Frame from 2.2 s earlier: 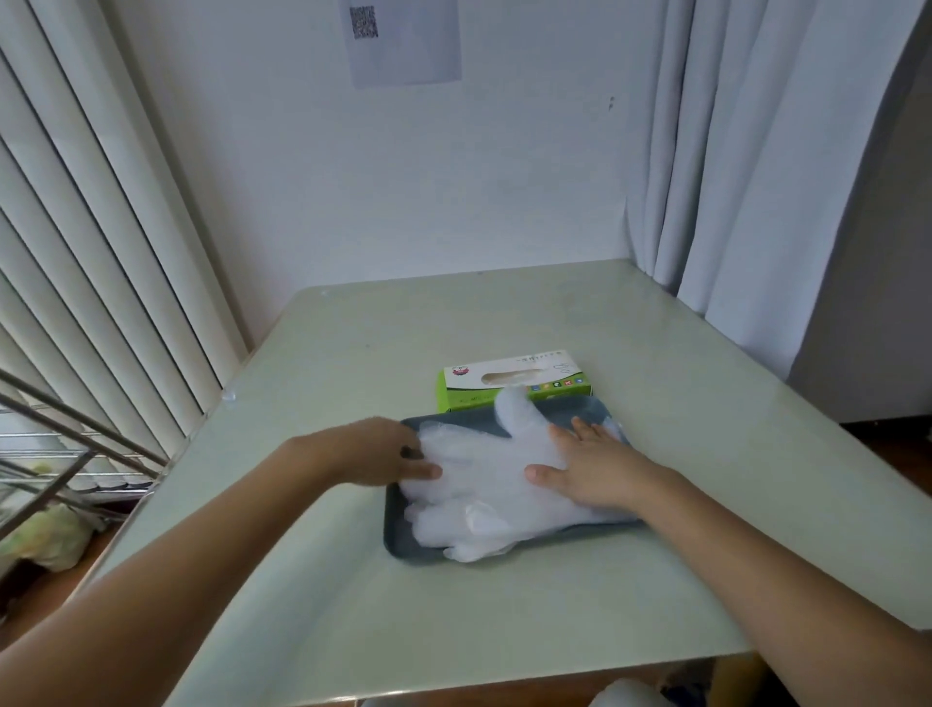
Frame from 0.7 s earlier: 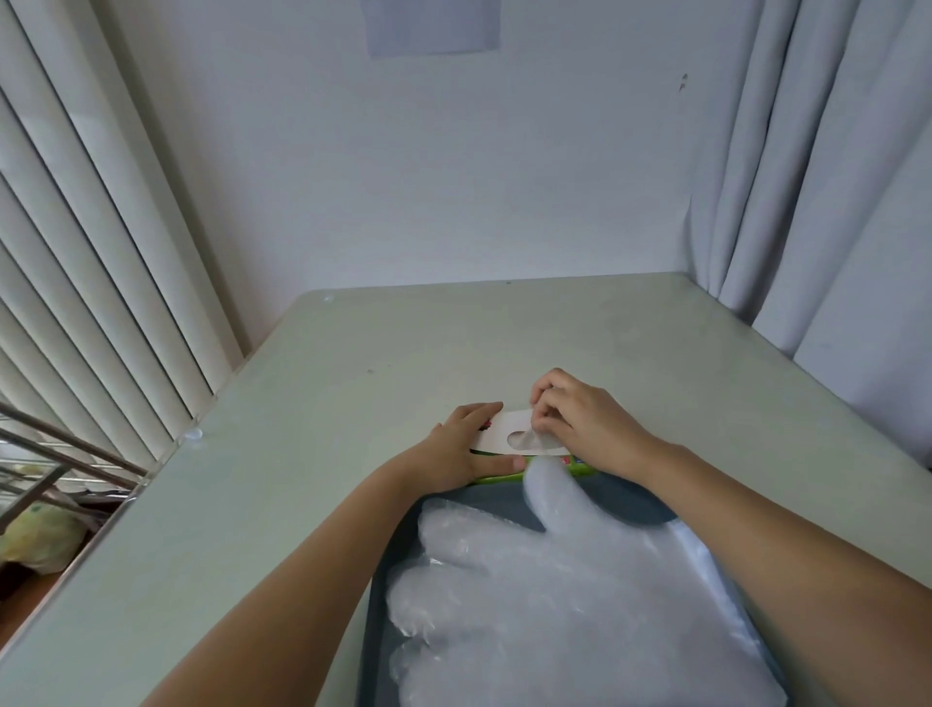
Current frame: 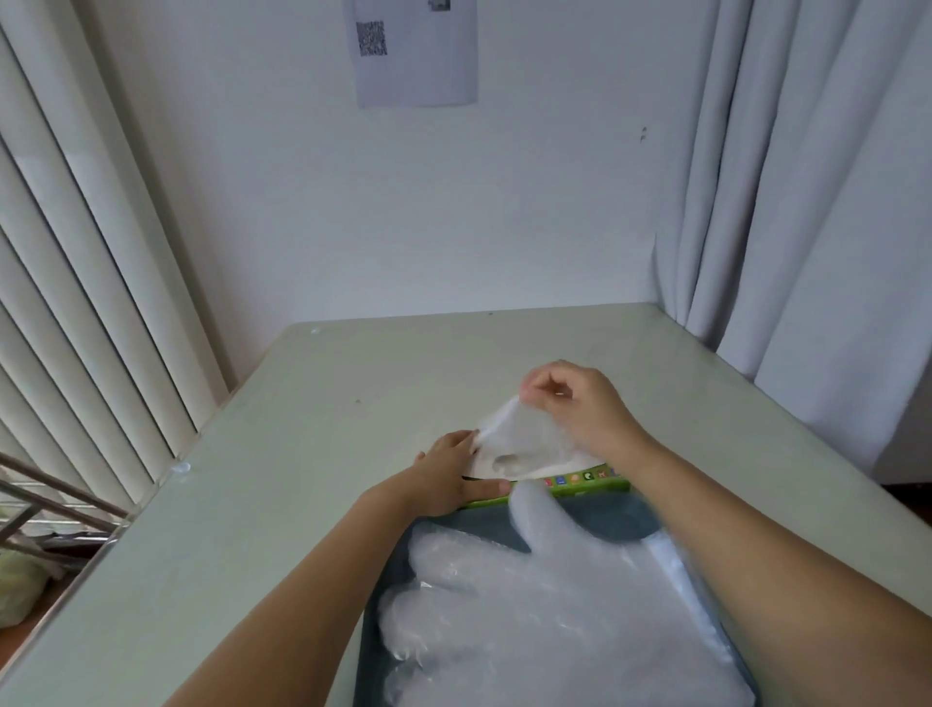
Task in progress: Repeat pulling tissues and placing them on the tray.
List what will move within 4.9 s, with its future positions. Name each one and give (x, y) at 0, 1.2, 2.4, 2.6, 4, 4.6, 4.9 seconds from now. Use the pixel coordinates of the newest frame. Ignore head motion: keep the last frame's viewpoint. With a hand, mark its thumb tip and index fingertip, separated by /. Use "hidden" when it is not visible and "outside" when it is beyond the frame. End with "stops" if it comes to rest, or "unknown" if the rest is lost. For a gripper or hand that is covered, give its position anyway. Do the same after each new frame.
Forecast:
clear plastic disposable glove: (521, 434) (574, 588) (540, 642) (545, 627) (568, 641) (563, 631) (558, 644)
left hand: (510, 483)/(485, 428) (559, 418)/(538, 447) (478, 543)/(466, 576) (486, 556)/(472, 574) (553, 645)/(558, 593) (585, 695)/(570, 560) (594, 706)/(580, 571)
right hand: (522, 395)/(524, 399) (684, 401)/(621, 386) (618, 529)/(652, 580) (642, 551)/(673, 598) (573, 539)/(578, 557) (591, 530)/(578, 537) (572, 535)/(544, 513)

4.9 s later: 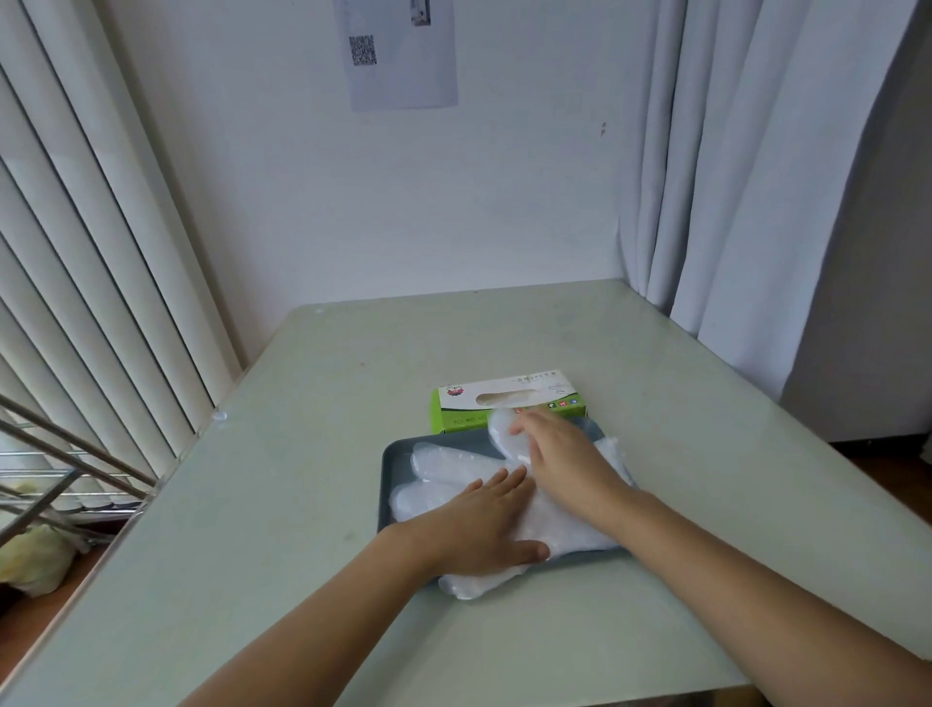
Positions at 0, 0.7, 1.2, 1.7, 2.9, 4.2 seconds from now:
clear plastic disposable glove: hidden hidden hidden hidden (496, 395) (504, 372)
left hand: (547, 544)/(540, 464) (480, 542)/(462, 463) (470, 405)/(461, 379) (489, 417)/(468, 380) stops
right hand: (534, 440)/(514, 427) (512, 501)/(519, 451) (526, 394)/(500, 397) (494, 403)/(493, 407) (500, 387)/(501, 382) (501, 344)/(514, 354)

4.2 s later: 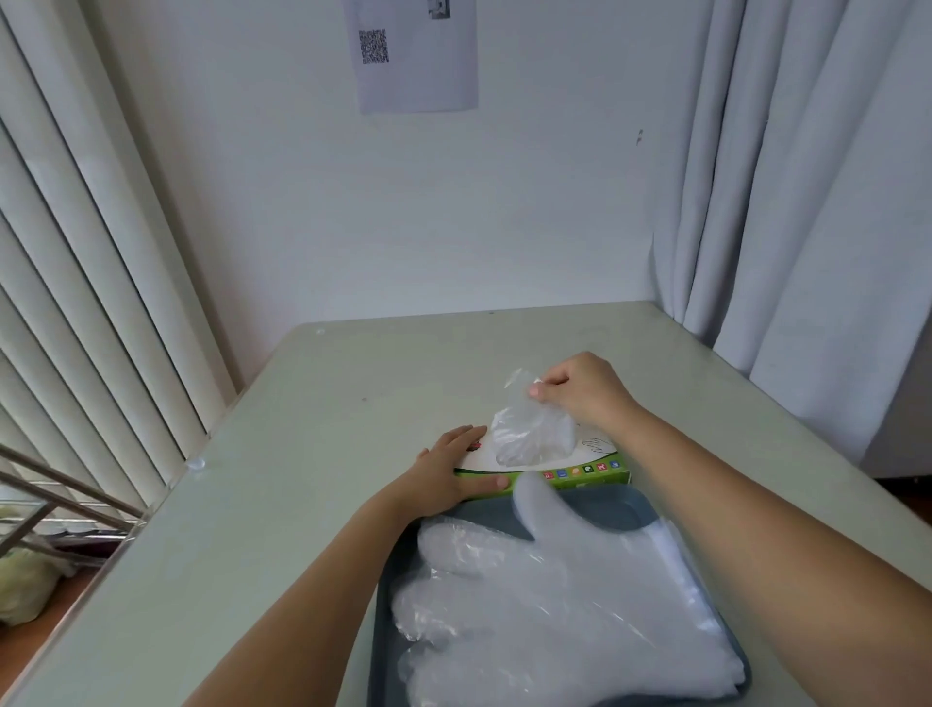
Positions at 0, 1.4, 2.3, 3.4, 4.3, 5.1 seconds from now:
clear plastic disposable glove: (530, 423) (558, 422) (664, 353) outside (545, 589) (556, 605)
left hand: (517, 483)/(491, 429) (506, 428)/(518, 388) (529, 406)/(519, 410) (585, 577)/(652, 489) (516, 507)/(511, 522) (604, 604)/(589, 527)
right hand: (527, 389)/(541, 400) (561, 396)/(569, 401) (700, 271)/(683, 269) (930, 570)/(692, 536) (641, 541)/(643, 565) (662, 569)/(685, 591)

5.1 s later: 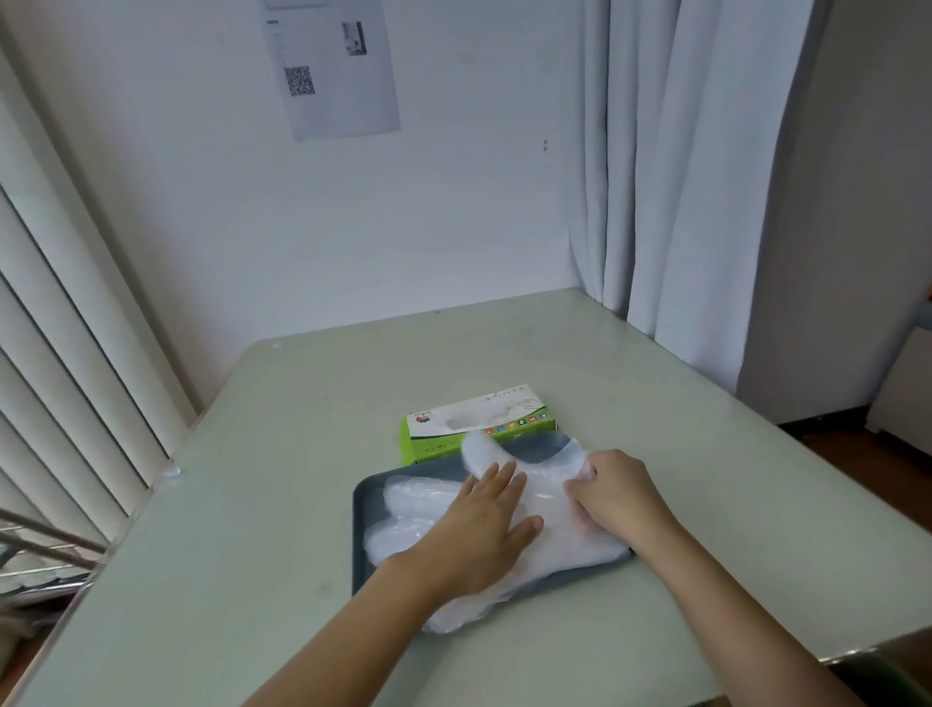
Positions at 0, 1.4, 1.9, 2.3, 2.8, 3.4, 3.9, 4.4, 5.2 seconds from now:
clear plastic disposable glove: hidden hidden hidden hidden (464, 414) (470, 375) (467, 324) (514, 389) (489, 523)
left hand: (534, 513)/(522, 463) (508, 579)/(448, 480) (510, 582)/(452, 483) (498, 538)/(453, 467) (435, 442)/(427, 410) (460, 441)/(442, 400) (387, 338)/(437, 343) (471, 406)/(477, 418) (444, 489)/(438, 494)
right hand: (579, 485)/(593, 492) (494, 470)/(506, 436) (496, 463)/(499, 446) (485, 411)/(485, 402) (468, 403)/(466, 407) (453, 336)/(456, 351) (498, 263)/(492, 275) (556, 307)/(553, 317) (567, 466)/(582, 485)

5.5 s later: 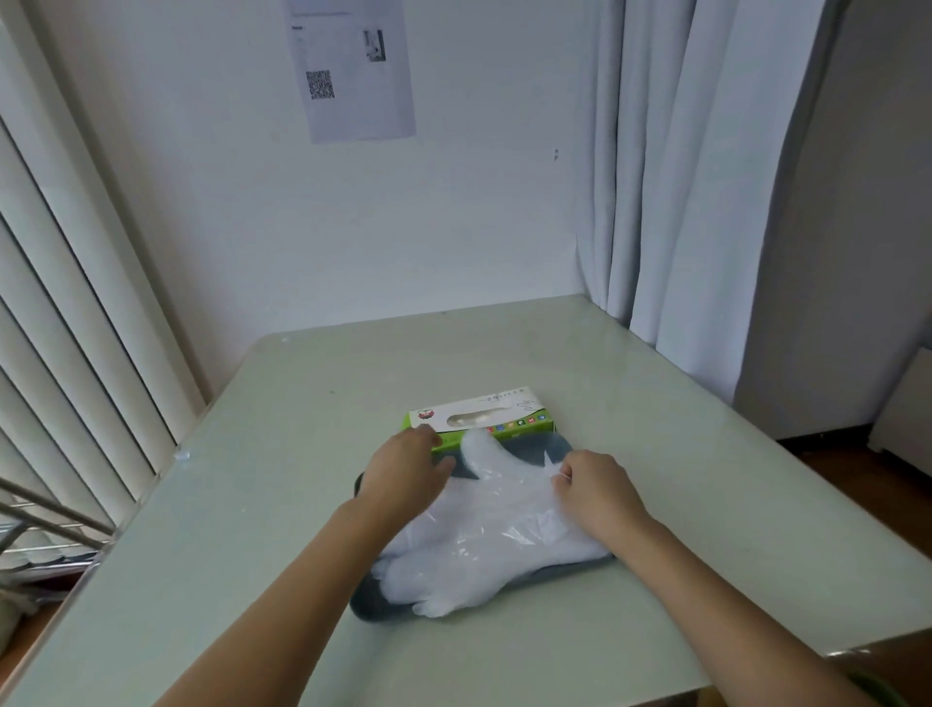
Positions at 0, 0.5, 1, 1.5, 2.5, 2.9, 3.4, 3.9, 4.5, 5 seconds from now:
clear plastic disposable glove: hidden hidden hidden hidden hidden hidden hidden hidden (465, 421) (492, 385)
left hand: (446, 452)/(436, 444) (535, 533)/(520, 480) (536, 531)/(524, 472) (487, 564)/(438, 483) (446, 433)/(432, 404) stops
right hand: (563, 470)/(575, 485) (563, 463)/(570, 475) (514, 490)/(499, 462) (483, 524)/(507, 460) (478, 409)/(467, 415) (459, 423)/(459, 430) (471, 412)/(468, 415) (470, 416)/(470, 418) (467, 419)/(465, 419) (516, 370)/(507, 373)

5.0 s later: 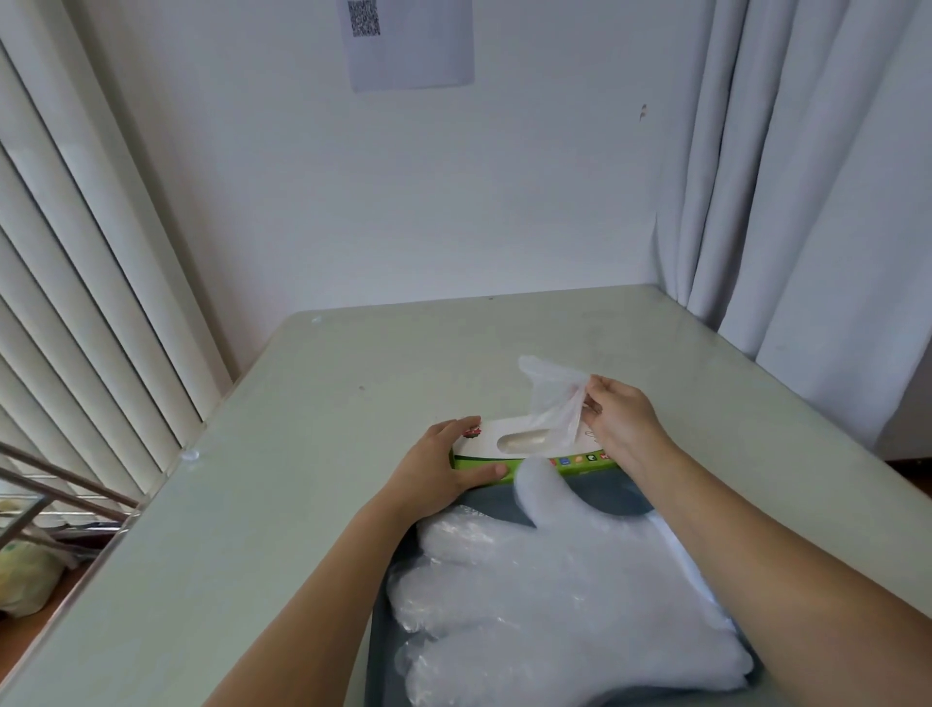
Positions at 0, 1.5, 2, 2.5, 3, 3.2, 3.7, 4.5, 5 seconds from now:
clear plastic disposable glove: (553, 399) (638, 579) (654, 693) (587, 563) (548, 606) (547, 603) (559, 609) stops
left hand: (501, 467)/(481, 415) (570, 369)/(568, 410) (585, 531)/(550, 544) (515, 552)/(503, 585) (464, 562)/(447, 569) (453, 514)/(426, 497) (600, 631)/(576, 532) (550, 685)/(491, 528) (471, 472)/(460, 428)
right hand: (586, 383)/(575, 386) (731, 369)/(616, 419) (636, 378)/(625, 407) (678, 402)/(663, 427) (673, 539)/(672, 545) (670, 538)/(670, 551) (647, 517)/(658, 492) (562, 609)/(578, 515) (573, 441)/(547, 442)

